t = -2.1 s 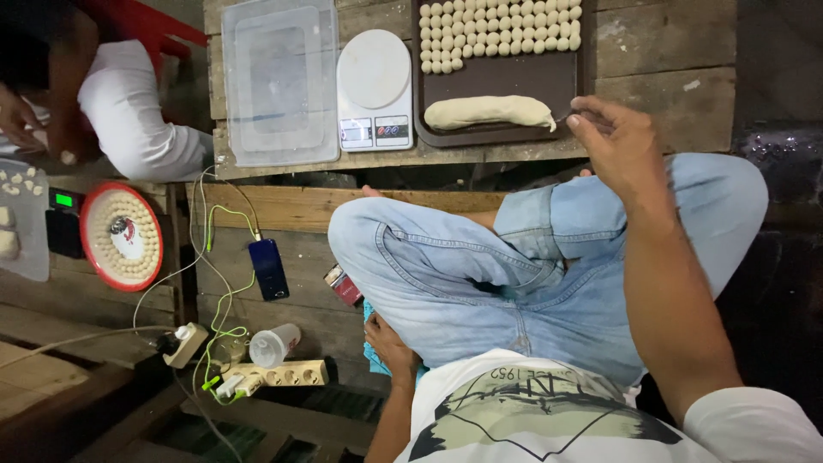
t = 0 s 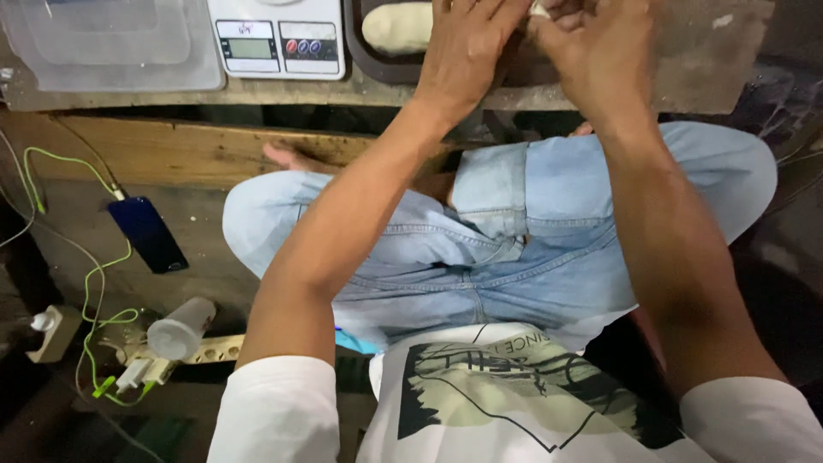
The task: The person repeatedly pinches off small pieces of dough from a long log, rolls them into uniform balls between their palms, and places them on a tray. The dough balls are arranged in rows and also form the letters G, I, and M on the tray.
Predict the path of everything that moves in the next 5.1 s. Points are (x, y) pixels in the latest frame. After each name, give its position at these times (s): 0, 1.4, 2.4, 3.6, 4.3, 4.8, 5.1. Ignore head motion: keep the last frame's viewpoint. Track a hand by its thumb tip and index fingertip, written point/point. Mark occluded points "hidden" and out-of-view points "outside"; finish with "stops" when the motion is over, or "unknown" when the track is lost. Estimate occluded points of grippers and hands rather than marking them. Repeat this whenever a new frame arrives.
small dough ball: (539, 9) outside (461, 27) (477, 34) (485, 23) hidden hidden
right hand: (540, 16)/(553, 8) outside (473, 41)/(479, 11) (482, 35)/(488, 19) (490, 32)/(493, 2) (477, 50)/(488, 26) (547, 53)/outside

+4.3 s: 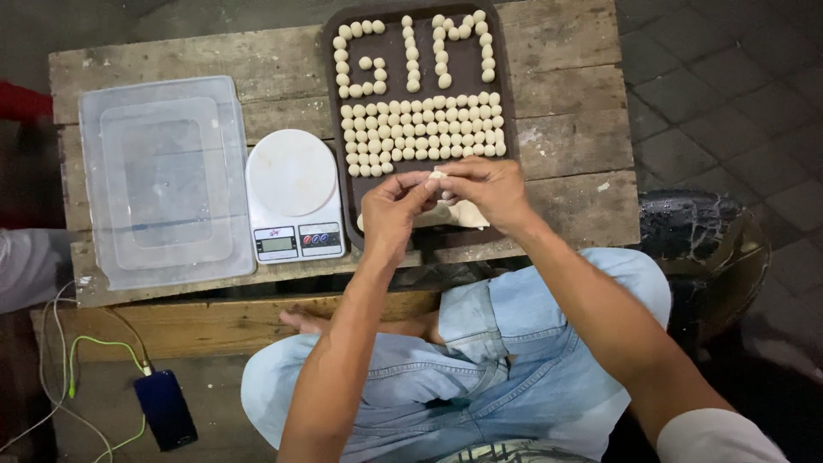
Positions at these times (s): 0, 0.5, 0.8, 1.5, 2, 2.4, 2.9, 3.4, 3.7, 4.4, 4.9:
long dough log: (435, 215) (435, 215) (435, 215) (435, 215) (435, 215) (435, 215) (435, 215) (435, 215) (435, 215) (435, 215) (424, 165)
small dough ball: (437, 176) hidden hidden hidden hidden hidden hidden (421, 175) (394, 132) (402, 122) (402, 122)
left hand: (434, 180)/(428, 175) (432, 174)/(440, 182) (432, 183)/(458, 197) (410, 177)/(441, 152) (441, 205)/(457, 207) (444, 188)/(463, 188) (407, 250)/(397, 202) (432, 178)/(431, 166) (399, 136)/(394, 117) (409, 143)/(407, 114) (463, 180)/(478, 153)
right hand: (441, 181)/(440, 166) (435, 191)/(438, 178) (468, 186)/(454, 122) (409, 256)/(399, 180) (413, 221)/(410, 150) (424, 215)/(422, 146) (405, 219)/(412, 162) (488, 440)/(464, 431) (525, 142)/(522, 152) (494, 178)/(499, 156) (489, 170)/(492, 161)

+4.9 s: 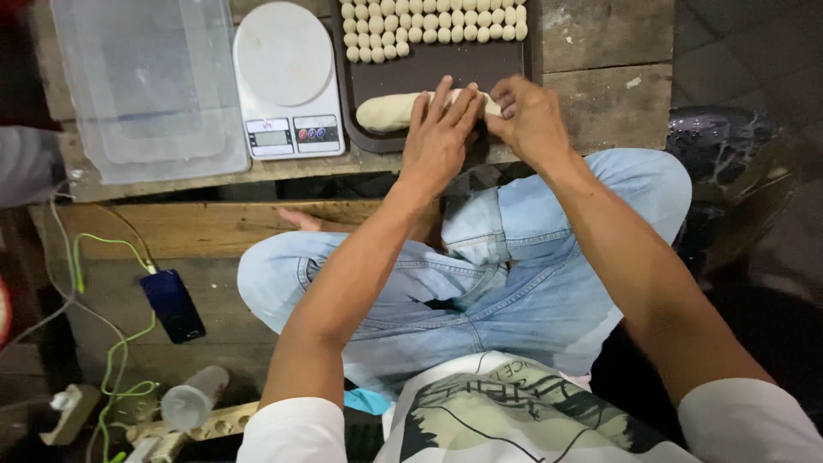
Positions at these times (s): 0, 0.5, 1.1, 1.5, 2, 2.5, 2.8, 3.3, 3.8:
long dough log: (411, 111) (395, 112) (405, 115) stops
small dough ball: hidden (488, 110) (457, 108) (423, 93) (380, 74) (416, 81) (414, 81) (425, 81) (427, 89)
left hand: (460, 129)/(480, 98) (459, 135)/(476, 93) (444, 103)/(448, 95) (291, 63)/(290, 57) (364, 85)/(372, 78) (408, 81)/(403, 74) (400, 74)/(414, 79) (412, 82)/(410, 67) (423, 88)/(419, 81)
right hand: (491, 119)/(496, 108) (487, 112)/(490, 102) (491, 91)/(472, 91) (502, 77)/(491, 81) (426, 90)/(423, 61) (421, 82)/(423, 71) (417, 83)/(414, 61) (433, 81)/(436, 77) (428, 95)/(434, 86)

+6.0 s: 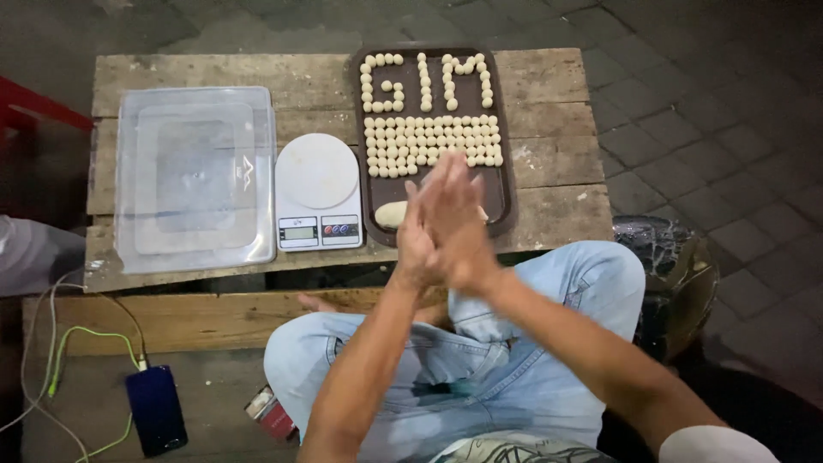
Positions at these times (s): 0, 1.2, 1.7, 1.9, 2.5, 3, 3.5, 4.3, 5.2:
long dough log: (396, 213) (396, 213) (396, 213) (396, 213) (396, 213) (396, 213) (396, 213) (396, 213) (427, 209)
small dough ball: hidden hidden hidden hidden hidden (432, 176) (420, 174) (416, 162) (416, 162)
left hand: (424, 180)/(460, 183) (446, 226)/(455, 183) (436, 191)/(463, 179) (441, 236)/(442, 195) (459, 216)/(441, 192) (368, 183)/(354, 169) (368, 183)/(359, 170) (474, 258)/(500, 227) (447, 218)/(454, 192)
right hand: (423, 238)/(426, 177) (446, 231)/(454, 162) (435, 234)/(444, 168) (432, 231)/(439, 163) (461, 230)/(456, 211) (435, 183)/(433, 169) (423, 180)/(421, 169) (419, 178)/(421, 174) (461, 207)/(457, 193)

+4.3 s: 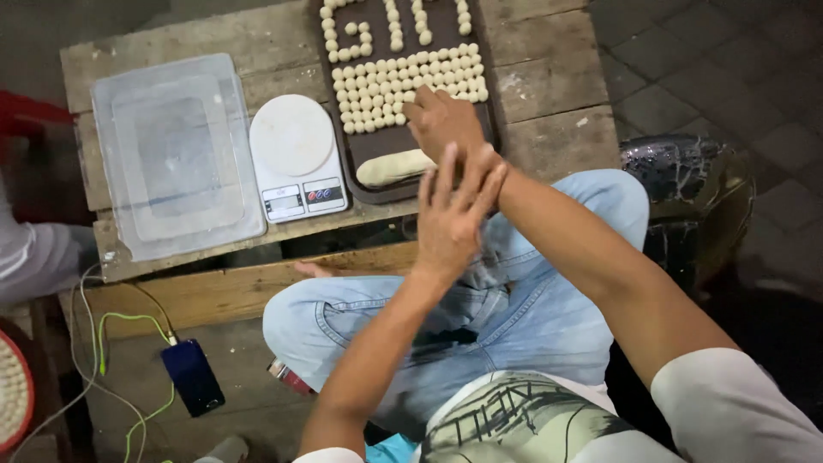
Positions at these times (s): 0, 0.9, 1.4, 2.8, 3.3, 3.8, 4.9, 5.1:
long dough log: (401, 166) (398, 152) (401, 147) stops
small dough ball: hidden hidden (469, 142) (308, 116) (445, 140) (449, 143) (453, 134) (455, 140)
left hand: (472, 198)/(496, 160) (447, 160)/(451, 130) (448, 162)/(458, 128) (310, 120)/(302, 119) (443, 148)/(440, 135) (442, 140)/(441, 140) (452, 136)/(444, 123) (451, 135)/(447, 133)
right hand: (409, 120)/(411, 114) (463, 146)/(457, 131) (464, 142)/(465, 137) (463, 132)/(466, 133) (452, 141)/(454, 133) (450, 146)/(450, 127) (461, 130)/(459, 130) (458, 139)/(459, 133)

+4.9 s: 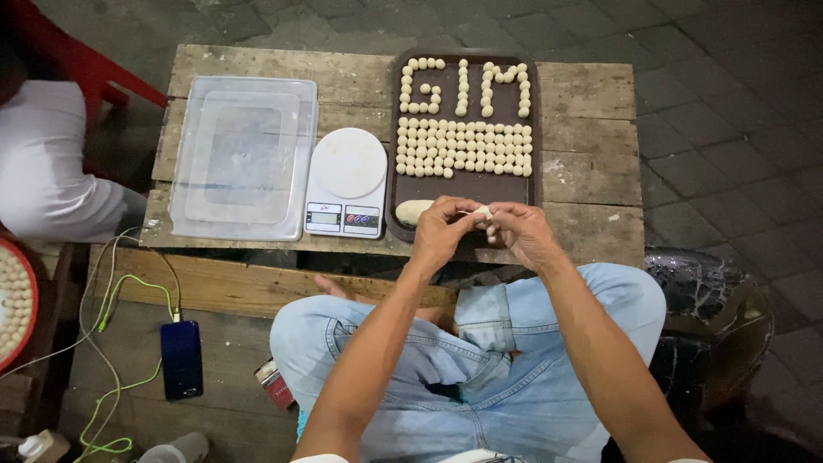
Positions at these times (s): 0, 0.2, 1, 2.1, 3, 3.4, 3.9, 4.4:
small dough ball: (482, 215) (483, 221) hidden hidden hidden hidden hidden (499, 171)
left hand: (481, 217)/(476, 204) (480, 216)/(478, 213) (486, 208)/(487, 203) (500, 215)/(507, 190) (501, 199)/(518, 207) (495, 194)/(511, 204) (484, 200)/(501, 202) (443, 183)/(449, 177)
right hand: (491, 212)/(489, 212) (486, 220)/(488, 215) (483, 220)/(487, 212) (481, 202)/(494, 145) (479, 211)/(502, 162) (486, 218)/(502, 167) (495, 228)/(495, 221) (493, 172)/(499, 162)

